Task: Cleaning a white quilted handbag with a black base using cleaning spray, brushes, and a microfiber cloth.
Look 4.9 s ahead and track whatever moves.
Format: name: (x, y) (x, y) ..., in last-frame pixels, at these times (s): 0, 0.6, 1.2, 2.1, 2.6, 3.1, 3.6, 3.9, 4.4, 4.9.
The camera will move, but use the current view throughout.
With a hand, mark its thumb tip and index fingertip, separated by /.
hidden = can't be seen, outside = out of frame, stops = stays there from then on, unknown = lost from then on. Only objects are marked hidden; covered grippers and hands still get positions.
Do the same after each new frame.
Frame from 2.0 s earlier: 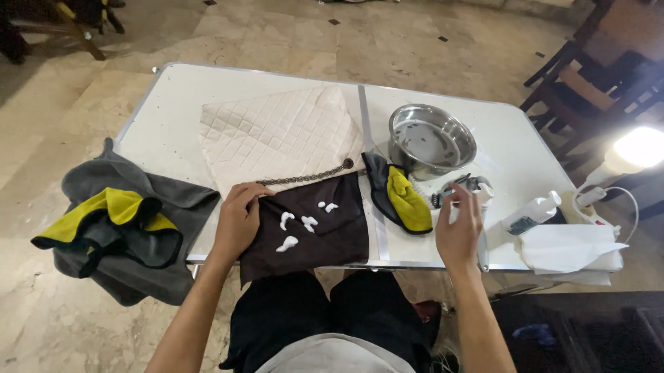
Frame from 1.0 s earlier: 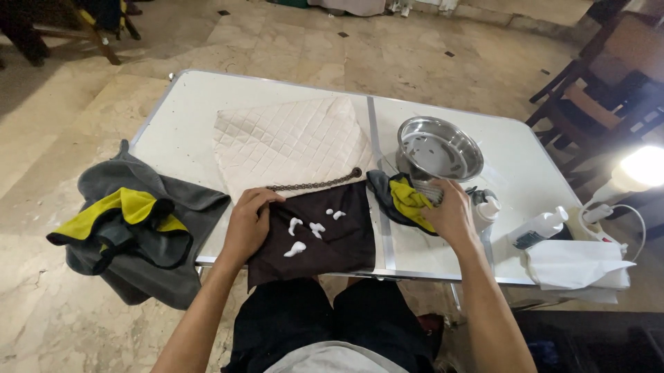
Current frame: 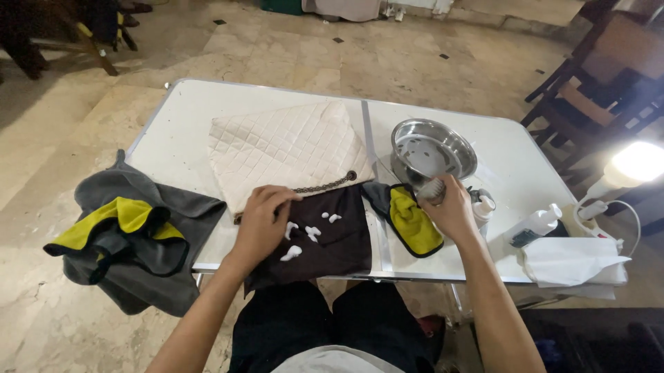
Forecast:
white quilted handbag with dark lining and chain: (293, 176) (294, 175) (294, 175) (293, 173) (292, 176) (305, 177) (308, 179) stops
wooden scrub brush with white bristles: (433, 191) (458, 127) (435, 125) (400, 137) (304, 234) (300, 230) (280, 223) (280, 235) (311, 227) (280, 256)
yellow and grey microfiber cloth: (409, 218) (429, 221) stops
left hand: (290, 206)/(302, 201) (410, 236)/(420, 223) (262, 169)/(264, 169) (269, 209)/(276, 203) (266, 214)/(279, 205) (270, 191)/(284, 187) (270, 193)/(277, 185) stops
right hand: (419, 203)/(434, 179) (465, 127)/(485, 123) (426, 137)/(442, 121) (393, 155)/(402, 129) (311, 243)/(298, 223) (306, 238)/(296, 220) (283, 240)/(279, 220) (284, 245)/(279, 223) (318, 240)/(306, 215) (283, 267)/(278, 240)

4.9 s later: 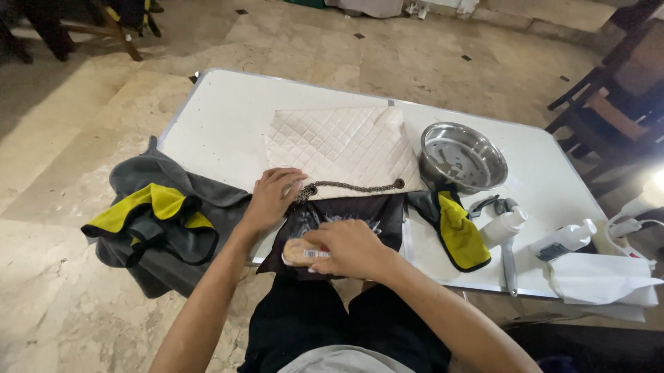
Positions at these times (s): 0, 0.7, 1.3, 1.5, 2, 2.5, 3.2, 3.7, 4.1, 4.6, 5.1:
wooden scrub brush with white bristles: (309, 253) (302, 243) (336, 201) (312, 243) (295, 238) (308, 211) (349, 253) (325, 239) (291, 245) (330, 210) (346, 238)
right hand: (311, 265)/(307, 237) (308, 254)/(302, 229) (334, 219)/(332, 200) (319, 253)/(314, 231) (299, 252)/(294, 229) (309, 232)/(305, 210) (351, 260)/(345, 236) (326, 253)/(324, 228) (295, 261)/(292, 235) (328, 227)/(326, 207) (348, 248)/(344, 230)

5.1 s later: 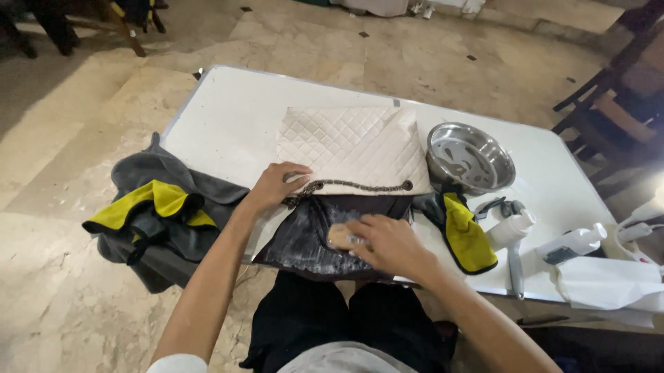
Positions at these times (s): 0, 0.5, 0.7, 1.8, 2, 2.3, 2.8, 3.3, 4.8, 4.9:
wooden scrub brush with white bristles: (351, 238) (355, 243) (346, 257) (350, 212) (338, 249) (340, 237) (351, 258) (319, 268) (355, 209) (347, 230)
right hand: (353, 249)/(348, 230) (356, 251)/(352, 232) (347, 270)/(341, 242) (351, 227)/(348, 205) (341, 255)/(335, 231) (343, 248)/(341, 228) (355, 268)/(349, 245) (325, 275)/(319, 249) (350, 229)/(348, 205) (349, 243)/(345, 221)

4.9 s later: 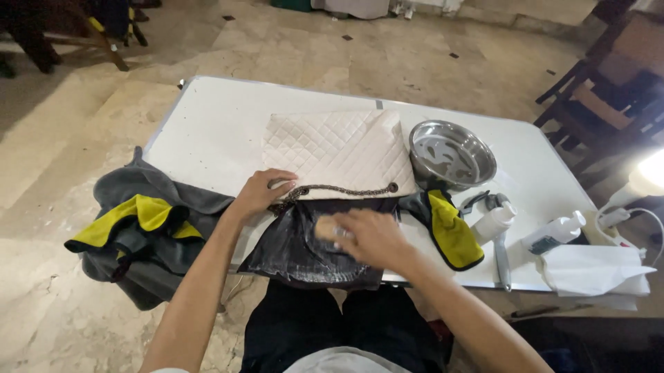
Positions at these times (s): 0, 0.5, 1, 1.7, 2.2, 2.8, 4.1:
wooden scrub brush with white bristles: (336, 230) (345, 261) (353, 268) (354, 250) (288, 248) (434, 254) (500, 264)
right hand: (339, 243)/(334, 221) (350, 270)/(343, 247) (358, 275)/(351, 250) (354, 264)/(358, 238) (293, 259)/(292, 233) (452, 254)/(439, 244) (527, 311)/(508, 303)

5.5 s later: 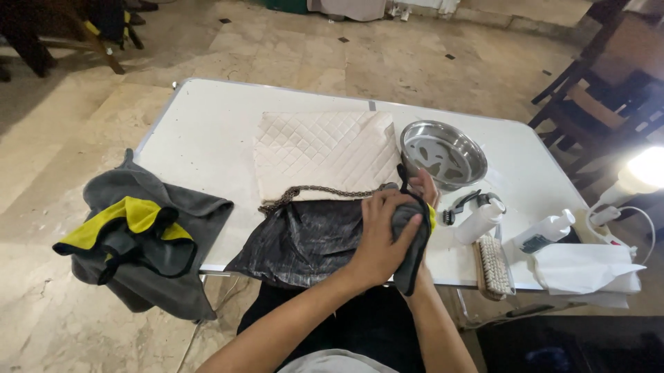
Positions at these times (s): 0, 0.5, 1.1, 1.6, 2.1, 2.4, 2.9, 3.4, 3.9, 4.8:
yellow and grey microfiber cloth: (411, 233) (376, 251) (326, 265) (311, 254) (283, 249) (261, 274) (310, 280) (319, 269) (339, 258) (396, 224)
left hand: (418, 219)/(416, 202) (398, 219)/(401, 212) (357, 229)/(354, 232) (324, 230)/(309, 242) (290, 227)/(279, 222) (277, 245)/(265, 244) (324, 266)/(317, 262) (330, 234)/(329, 231) (352, 227)/(353, 219) (354, 183)/(356, 176)
right hand: (410, 197)/(424, 173) (375, 234)/(387, 173) (349, 252)/(320, 211) (329, 253)/(315, 215) (325, 213)/(311, 197) (328, 213)/(310, 197) (327, 208)/(311, 196) (325, 191)/(317, 187) (329, 174)/(321, 187) (395, 205)/(402, 202)

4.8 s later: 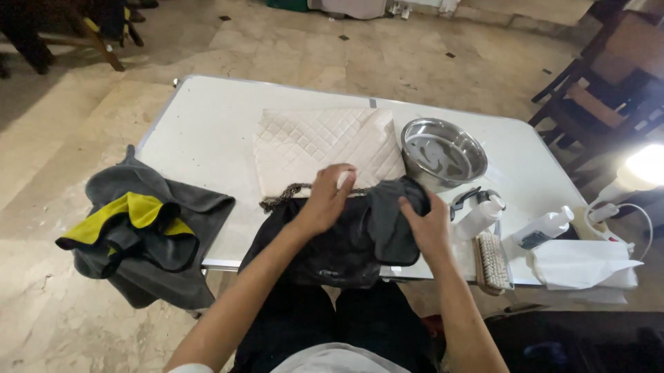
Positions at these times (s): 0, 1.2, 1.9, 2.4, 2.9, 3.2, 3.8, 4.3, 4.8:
white quilted handbag with dark lining and chain: (328, 174) (328, 182) stops
yellow and grey microfiber cloth: (394, 220) (400, 262) (351, 271) (264, 260) (255, 311) (347, 279) (337, 269) (325, 263) (284, 299)
left hand: (353, 179)/(356, 173) (340, 199)/(344, 180) (321, 183)/(328, 178) (304, 187)/(317, 183) stops
right hand: (394, 201)/(400, 199) (433, 215)/(420, 211) (385, 241)/(382, 256) (248, 274)/(239, 253) (279, 322)/(269, 320) (341, 240)/(339, 224) (342, 277)/(332, 263) (338, 247)/(331, 231) (304, 298)/(280, 289)

